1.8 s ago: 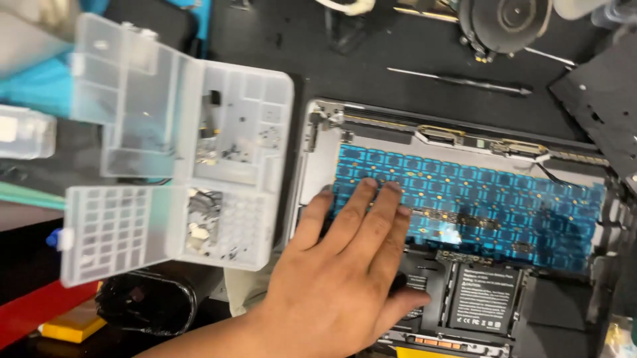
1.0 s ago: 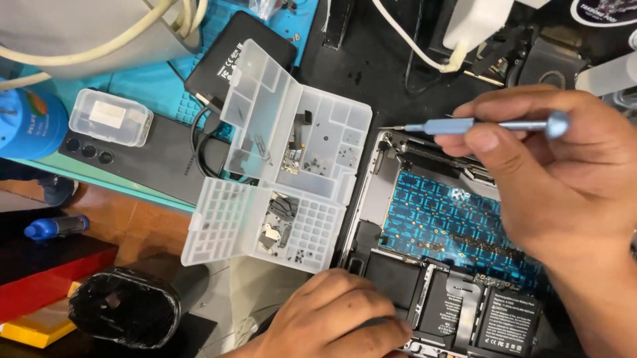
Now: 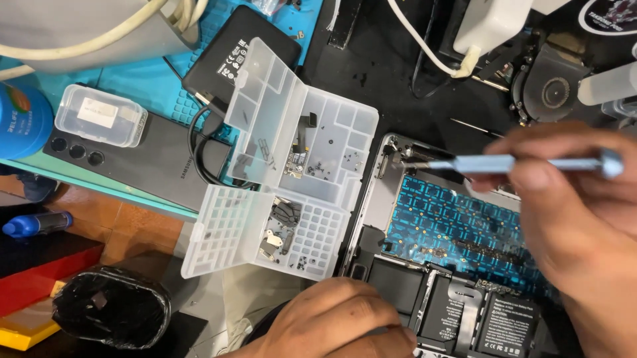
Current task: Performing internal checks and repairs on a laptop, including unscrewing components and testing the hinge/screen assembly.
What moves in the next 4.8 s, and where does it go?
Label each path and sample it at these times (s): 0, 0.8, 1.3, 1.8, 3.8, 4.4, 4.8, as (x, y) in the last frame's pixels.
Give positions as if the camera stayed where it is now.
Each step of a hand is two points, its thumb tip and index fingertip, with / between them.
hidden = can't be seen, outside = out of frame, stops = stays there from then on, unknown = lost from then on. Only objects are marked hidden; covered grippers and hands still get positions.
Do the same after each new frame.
light blue precision screwdriver: (513, 164) (622, 344) (610, 345) (609, 344) outside outside outside
left hand: (405, 355)/(416, 341) (511, 322)/(504, 302) (512, 321)/(504, 309) (512, 321)/(502, 306) (477, 290)/(464, 294) (448, 269)/(439, 280) (430, 278)/(420, 284)
right hand: (520, 172)/(524, 157) outside (635, 352)/(627, 335) (636, 355)/(627, 336) outside/(630, 316) outside outside

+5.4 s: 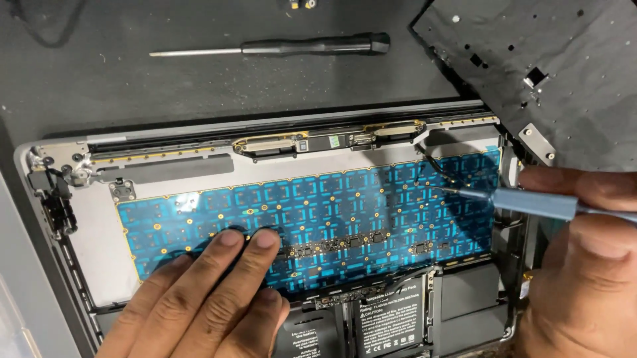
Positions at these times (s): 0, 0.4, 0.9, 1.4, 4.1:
light blue precision screwdriver: (559, 207) (556, 212) (547, 214) (527, 208) (489, 300)
left hand: (282, 289)/(272, 299) (283, 287)/(272, 300) (281, 286)/(272, 295) (273, 282)/(272, 300) (245, 343)/(248, 331)
right hand: (609, 215)/(586, 212) (600, 229)/(595, 205) (590, 228)/(584, 208) (577, 180)/(566, 220) (539, 308)/(513, 248)

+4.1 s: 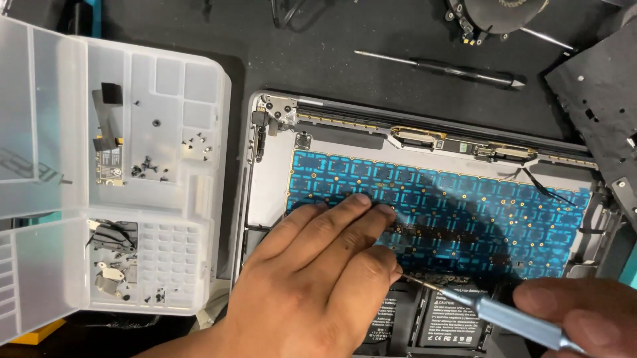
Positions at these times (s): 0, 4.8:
left hand: (393, 267)/(380, 266) (328, 255)/(335, 269)

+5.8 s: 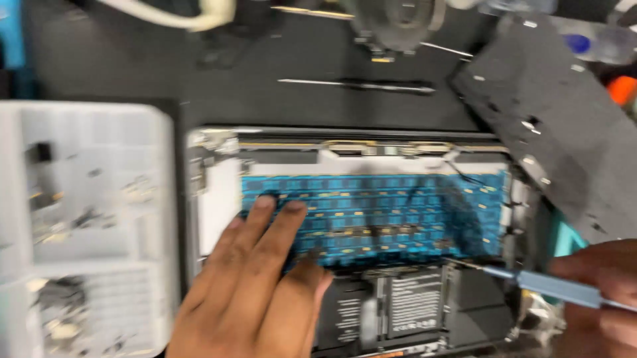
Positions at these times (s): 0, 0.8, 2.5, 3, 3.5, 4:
light blue precision screwdriver: (582, 294) (543, 332) (602, 292) (623, 198) (614, 189) (610, 193)
left hand: (335, 271)/(318, 278) (464, 253)/(448, 265) (458, 277)/(449, 254) (476, 315)/(447, 224) (489, 316)/(450, 223) (486, 315)/(449, 223)
right hand: (616, 298)/(582, 257) outside/(573, 315) (545, 288)/(560, 289) outside/(636, 189) outside/(628, 186) (636, 193)/(616, 187)

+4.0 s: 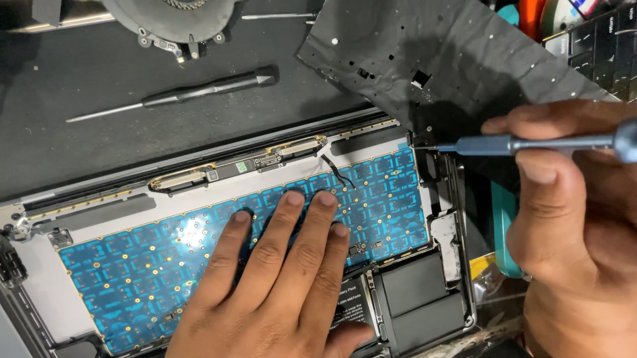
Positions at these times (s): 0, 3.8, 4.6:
light blue precision screwdriver: (518, 145) (608, 223) (466, 304)
left hand: (384, 336)/(340, 225) outside unknown
right hand: (544, 140)/(527, 133) outside/(627, 179) (465, 293)/(526, 243)

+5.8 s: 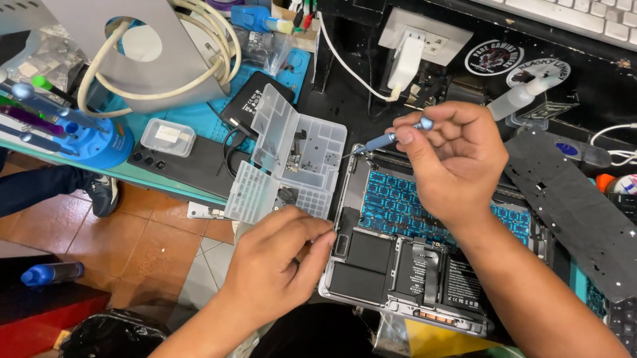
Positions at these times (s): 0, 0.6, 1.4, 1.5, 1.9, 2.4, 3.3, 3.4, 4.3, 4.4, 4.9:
light blue precision screwdriver: (386, 140) (370, 138) (422, 186) (427, 193) (537, 228) (460, 148) (471, 170) stops
black perforated keyboard backing sheet: (577, 209) (577, 209) (577, 209) (577, 209) (577, 209) (577, 209) outside outside (580, 326) stops
purple-handled screwdriver: hidden hidden hidden hidden hidden hidden (583, 207) (583, 207) (567, 196) (565, 195) outside
left hand: (329, 238)/(331, 232) (351, 251)/(346, 239) (354, 209)/(348, 190) (359, 209)/(356, 196) (369, 255)/(370, 249) (384, 286)/(375, 282) (374, 279)/(370, 281) (370, 283)/(364, 288) (388, 285)/(384, 282) (396, 284)/(389, 280) (457, 277)/(451, 272)
right hand: (403, 129)/(427, 116) (382, 131)/(401, 119) (443, 184)/(487, 172) (449, 195)/(492, 181) (565, 223)/(617, 224) (474, 148)/(501, 140) outside outside (564, 208)/(570, 208) (555, 205)/(569, 210) (611, 307)/outside

